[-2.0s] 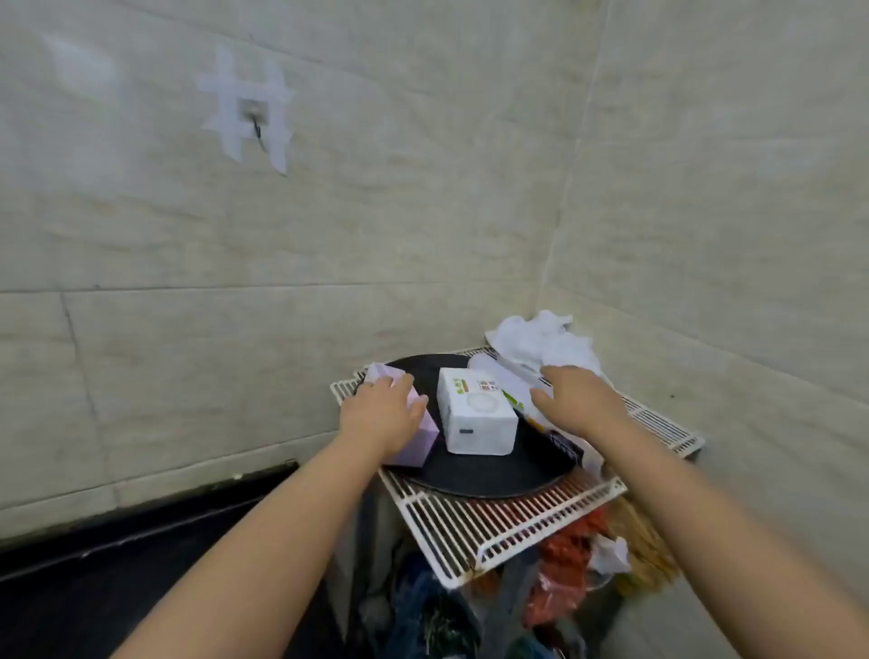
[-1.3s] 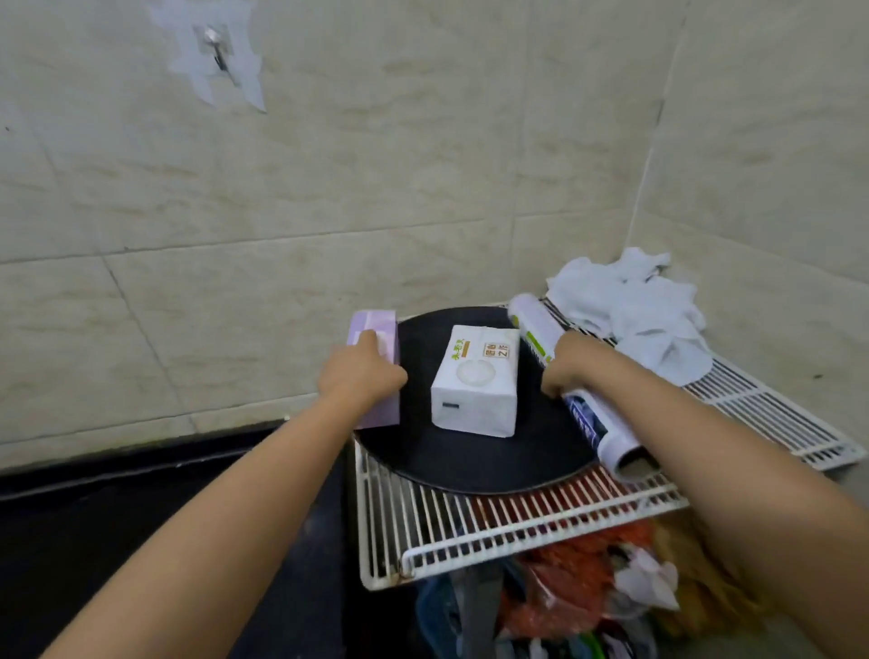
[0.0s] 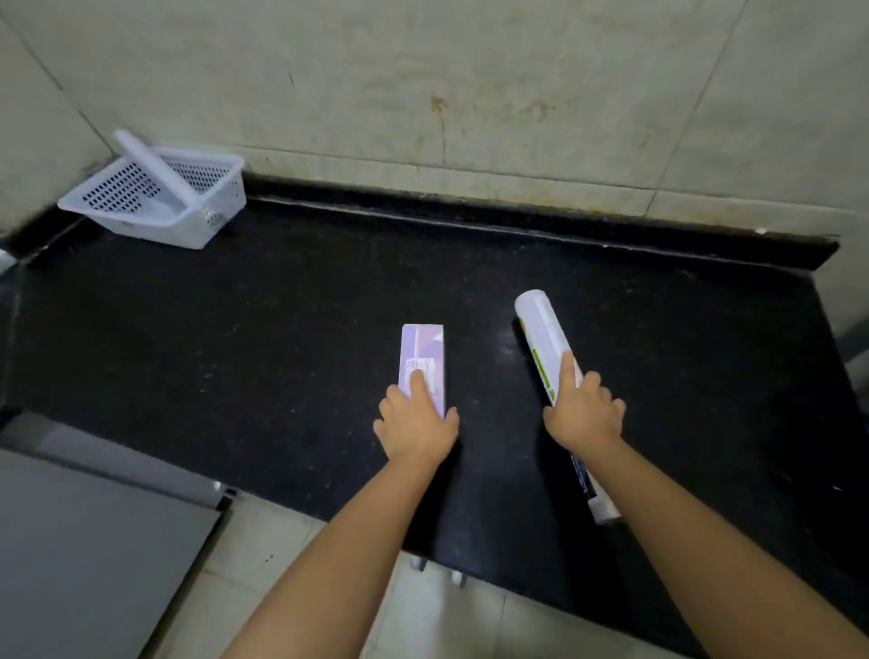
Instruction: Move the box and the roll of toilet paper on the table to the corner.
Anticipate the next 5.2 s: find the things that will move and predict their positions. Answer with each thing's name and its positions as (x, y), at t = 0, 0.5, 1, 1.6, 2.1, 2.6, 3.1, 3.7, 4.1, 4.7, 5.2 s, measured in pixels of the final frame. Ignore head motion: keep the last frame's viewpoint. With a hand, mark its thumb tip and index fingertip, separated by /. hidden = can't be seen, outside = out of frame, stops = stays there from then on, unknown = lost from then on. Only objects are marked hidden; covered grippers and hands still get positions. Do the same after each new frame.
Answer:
purple carton: (422, 372) (420, 383) (420, 383) (420, 383) (420, 383) (420, 383) (420, 383) (398, 366) (135, 378) outside outside
thick white roll: (566, 398) (567, 403) (567, 403) (567, 403) (567, 403) (567, 403) (567, 403) (566, 401) (316, 372) (29, 355) (14, 327)
printed cardboard sleeve: (561, 412) (578, 417) (578, 417) (578, 417) (578, 417) (578, 417) (578, 417) (558, 410) (303, 386) (21, 367) (18, 337)
white box-shaped tissue pack: outside outside outside outside (816, 262) (671, 351) (662, 346) (661, 348) hidden hidden hidden
left hand: (450, 406)/(413, 375) (769, 320)/(745, 269) outside outside outside/(764, 246) (678, 420)/(652, 349) (488, 390)/(467, 357) (417, 402)/(363, 378) (150, 411)/(96, 393) outside outside
right hand: (544, 406)/(570, 349) outside outside outside outside (732, 361)/(726, 336) (658, 351)/(667, 344) (534, 399)/(554, 333) (283, 381)/(291, 303) (3, 369)/(5, 308) (7, 338)/(10, 293)

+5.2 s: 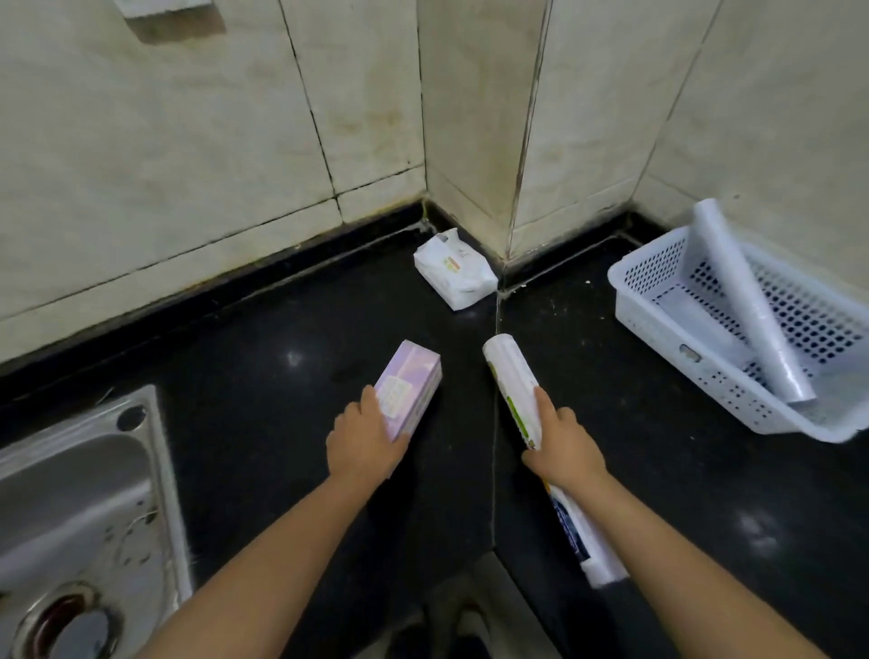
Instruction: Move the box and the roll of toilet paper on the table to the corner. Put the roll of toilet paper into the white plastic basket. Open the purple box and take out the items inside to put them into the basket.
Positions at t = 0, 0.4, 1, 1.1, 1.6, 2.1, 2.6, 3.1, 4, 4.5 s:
purple carton: (405, 394) (410, 384) (416, 374) (416, 374) (416, 374) (416, 374) (416, 374) (416, 374) (567, 323) (846, 329)
thick white roll: (550, 455) (516, 432) (533, 423) (545, 411) outside (826, 177) (767, 242) (860, 245) stops
printed cardboard sleeve: (542, 465) (527, 455) (541, 449) (558, 446) stops
left hand: (404, 435)/(368, 393) (422, 419)/(377, 368) (425, 404)/(414, 367) (440, 387)/(431, 350) (650, 300)/(647, 265) (639, 303)/(634, 274) (628, 313)/(634, 278) (442, 382)/(419, 332) (527, 363)/(530, 296) (755, 325)/(803, 218)
right hand: (524, 452)/(540, 382) (541, 461)/(531, 437) (537, 426)/(563, 398) (543, 420)/(568, 392) (810, 237)/outside (719, 238)/(749, 189) (701, 296)/(722, 255) (561, 377)/(562, 358) (627, 325)/(652, 257) outside

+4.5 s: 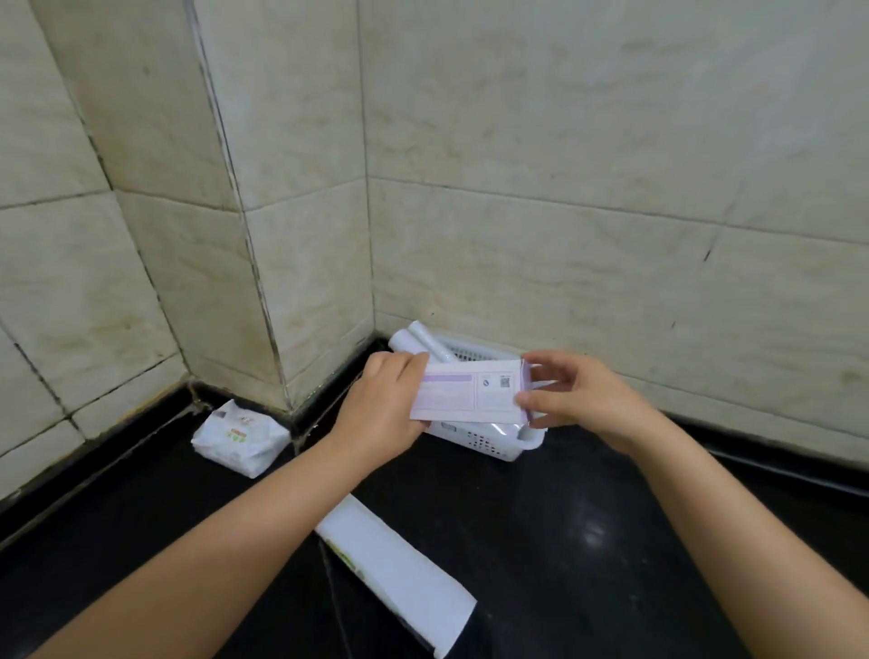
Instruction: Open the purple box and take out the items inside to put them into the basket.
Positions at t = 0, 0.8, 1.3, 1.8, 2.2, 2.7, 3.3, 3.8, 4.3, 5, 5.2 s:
purple carton: (466, 393) (488, 355) (482, 365) (481, 397) (474, 389) (464, 412) (405, 438) (347, 455) (343, 471) (237, 544) (228, 574)
printed cardboard sleeve: (394, 568) (394, 568) (394, 568) (394, 568) (394, 568) (394, 568) (394, 568) (394, 568) (394, 568) (373, 560) (365, 554)
bundle of clear zip bags: hidden hidden hidden hidden (527, 400) (515, 414) (503, 428) (438, 392) (440, 410) stops
left hand: (433, 406)/(426, 341) (458, 386)/(453, 329) (421, 404)/(433, 349) (419, 435)/(442, 373) (421, 445)/(425, 386) (451, 435)/(454, 381) (387, 467)/(386, 414) (321, 487)/(309, 454) (315, 497)/(305, 456) (233, 597)/(188, 583) (225, 623)/(179, 611)
right hand: (509, 400)/(515, 364) (600, 363)/(606, 319) (532, 421)/(529, 405) (561, 404)/(533, 375) (538, 408)/(532, 370) (514, 416)/(513, 390) (555, 438)/(566, 452) (465, 379)/(476, 394) (452, 426)/(455, 427) (353, 598)/(371, 508) (373, 615)/(389, 517)

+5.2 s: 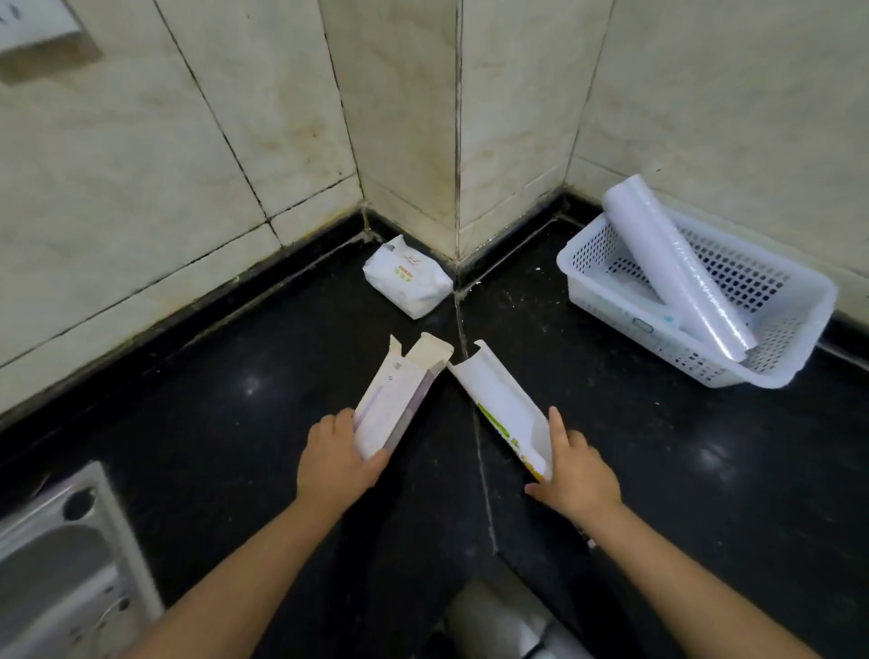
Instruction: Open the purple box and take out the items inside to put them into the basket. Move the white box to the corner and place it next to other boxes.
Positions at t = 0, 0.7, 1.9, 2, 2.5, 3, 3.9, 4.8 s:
printed cardboard sleeve: (519, 428) (562, 412) stops
white box-shaped tissue pack: hidden hidden outside outside outside outside (488, 338) (420, 296)
crumpled soft tissue pack: (407, 277) (407, 277) (407, 277) (407, 277) (407, 277) (407, 277) (407, 277) (335, 288)
left hand: (390, 443)/(355, 418) (726, 521)/(714, 481) outside outside outside outside (383, 362)/(381, 347) (338, 326)/(331, 316)
right hand: (520, 487)/(553, 403) (777, 566)/(830, 528) outside outside outside outside (471, 354)/(509, 315) (399, 301)/(423, 255)

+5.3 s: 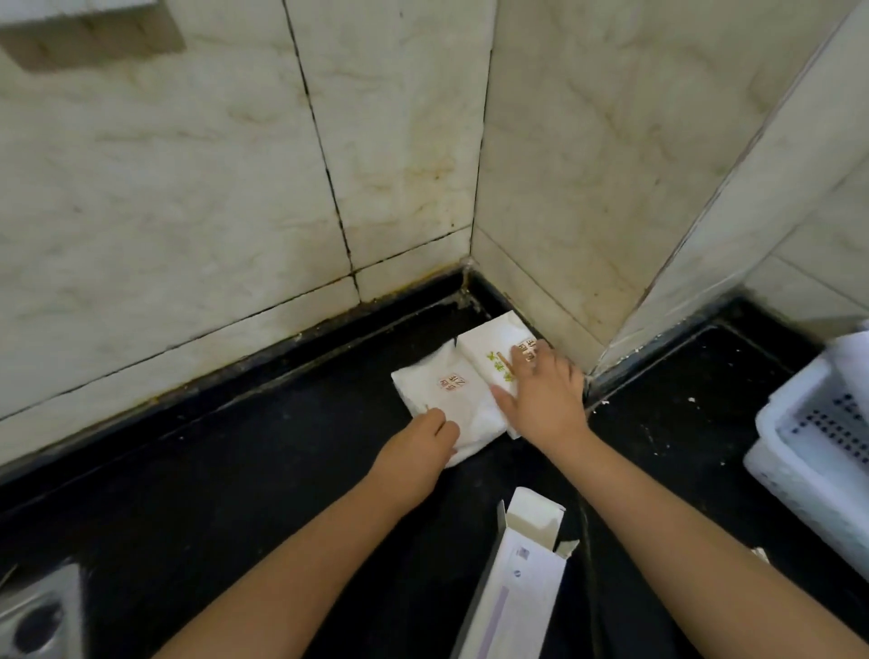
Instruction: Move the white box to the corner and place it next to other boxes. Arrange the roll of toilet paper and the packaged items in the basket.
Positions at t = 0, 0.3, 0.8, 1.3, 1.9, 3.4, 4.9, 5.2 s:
white box-shaped tissue pack: (509, 364) (519, 372) (529, 371) stops
crumpled soft tissue pack: (448, 398) (453, 397) (474, 394) stops
bundle of clear zip bags: outside outside outside outside (830, 484) (839, 476) outside outside
bundle of clear zip bags: hidden hidden hidden hidden hidden hidden (861, 514) outside
left hand: (440, 449)/(438, 440) (474, 451)/(455, 425) (855, 515)/(833, 493) (798, 485)/(832, 458) (806, 493)/(825, 467) (821, 485)/(844, 455) (822, 452)/(838, 448) (851, 513)/(824, 505)
right hand: (493, 381)/(515, 344) (546, 431)/(552, 393) outside outside (844, 521)/(846, 500) (850, 474)/(860, 531) outside outside

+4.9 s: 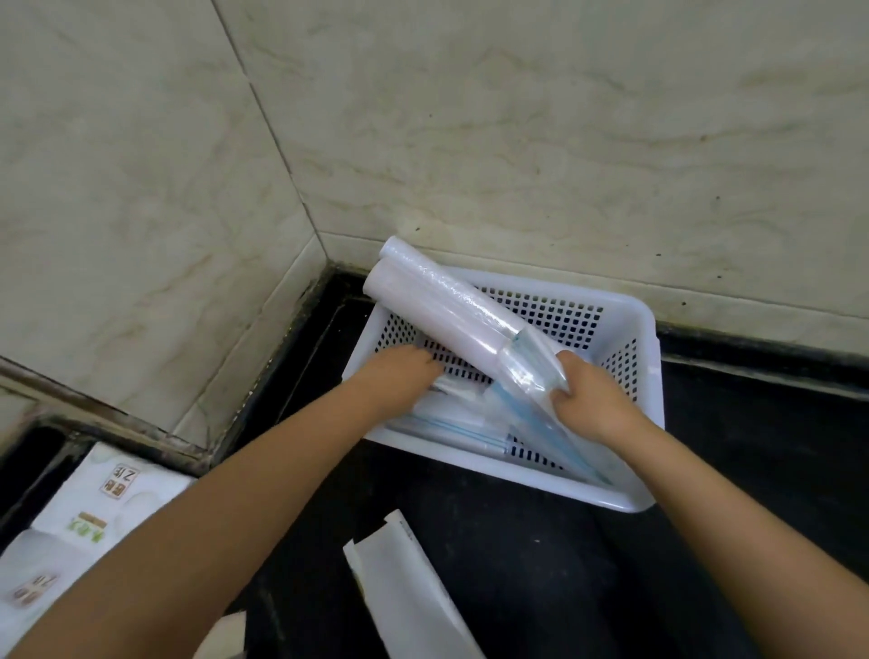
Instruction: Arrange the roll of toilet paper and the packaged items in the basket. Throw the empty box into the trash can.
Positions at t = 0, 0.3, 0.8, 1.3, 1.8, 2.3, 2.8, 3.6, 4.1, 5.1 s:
thick white roll: (468, 333) (468, 333) (468, 333) (468, 333) (468, 333) (468, 333) (467, 343) (505, 209) (434, 285) (492, 328)
bundle of clear zip bags: (540, 405) (543, 405) (511, 390) (484, 425) (467, 443) hidden hidden hidden hidden hidden
bundle of clear zip bags: (448, 419) (461, 431) (457, 438) (413, 409) (429, 384) (435, 410) (480, 433) (460, 424) stops
thin shiny plastic roll: (478, 303) (478, 303) (478, 303) (478, 303) (478, 303) (478, 303) (478, 303) (491, 329) (465, 362) (474, 390)
left hand: (421, 378)/(438, 361) (457, 413)/(450, 413) (425, 423)/(427, 425) (366, 400)/(375, 407) (382, 381)/(391, 380) (395, 374)/(400, 377) (424, 418)/(451, 379) (431, 320)/(442, 276) (389, 376)/(415, 332) (384, 458)/(397, 406)
right hand: (552, 388)/(540, 366) (551, 390)/(539, 368) (521, 369)/(508, 353) (433, 431)/(436, 422) (475, 457)/(487, 457) (454, 450)/(467, 424) (535, 406)/(532, 421) (561, 290)/(583, 244) (480, 328)/(482, 281) (517, 426)/(506, 397)

